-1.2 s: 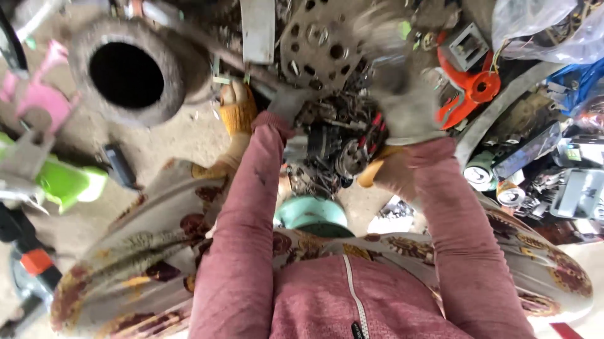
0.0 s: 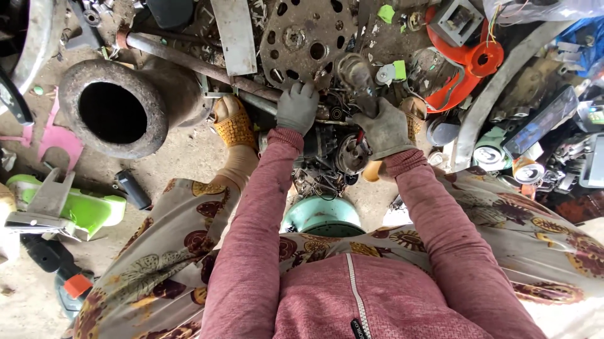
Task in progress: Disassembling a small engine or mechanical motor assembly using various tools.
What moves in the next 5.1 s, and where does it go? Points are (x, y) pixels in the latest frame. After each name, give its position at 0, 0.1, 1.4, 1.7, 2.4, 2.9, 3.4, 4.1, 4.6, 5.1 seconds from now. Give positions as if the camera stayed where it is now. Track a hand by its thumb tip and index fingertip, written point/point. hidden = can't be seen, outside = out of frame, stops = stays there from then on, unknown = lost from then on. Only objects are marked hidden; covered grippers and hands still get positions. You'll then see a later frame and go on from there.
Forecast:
rusty metal hammer: (357, 80) (351, 83) (377, 65) (351, 83) (387, 70) (355, 86) (362, 82) (322, 96) (369, 71) (365, 82)
small metal part: (319, 81) (318, 80) (318, 84) (319, 80) (302, 83) (296, 86) (302, 93) hidden hidden (318, 83)
left hand: (313, 97)/(313, 92) (313, 97)/(313, 93) (315, 93)/(312, 90) (314, 91)/(311, 87) (299, 86)/(302, 87) (293, 91)/(294, 90) (296, 94)/(298, 97) (297, 96)/(294, 95) (310, 79)/(313, 82) (306, 85)/(305, 83)
right hand: (354, 117)/(365, 108) (351, 119)/(364, 111) (370, 110)/(379, 97) (361, 121)/(367, 112) (370, 118)/(376, 114) (348, 132)/(354, 129) (355, 128)/(362, 127) (336, 127)/(348, 121) (355, 120)/(364, 107) (357, 124)/(366, 118)

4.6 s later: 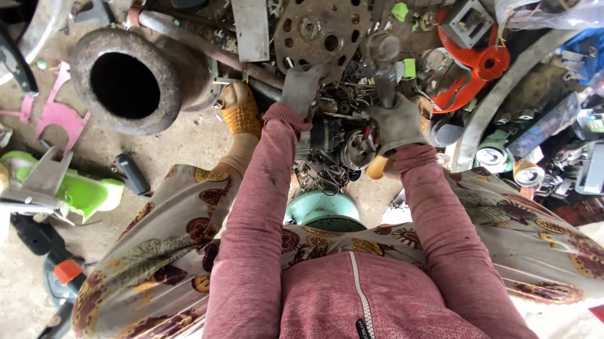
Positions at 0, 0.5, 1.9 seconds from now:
rusty metal hammer: (383, 63) (378, 74) (340, 85)
left hand: (322, 68)/(323, 72) (317, 73)/(315, 72) (317, 93)/(301, 84)
right hand: (365, 112)/(374, 100) (367, 117)/(376, 112) (348, 120)/(360, 115)

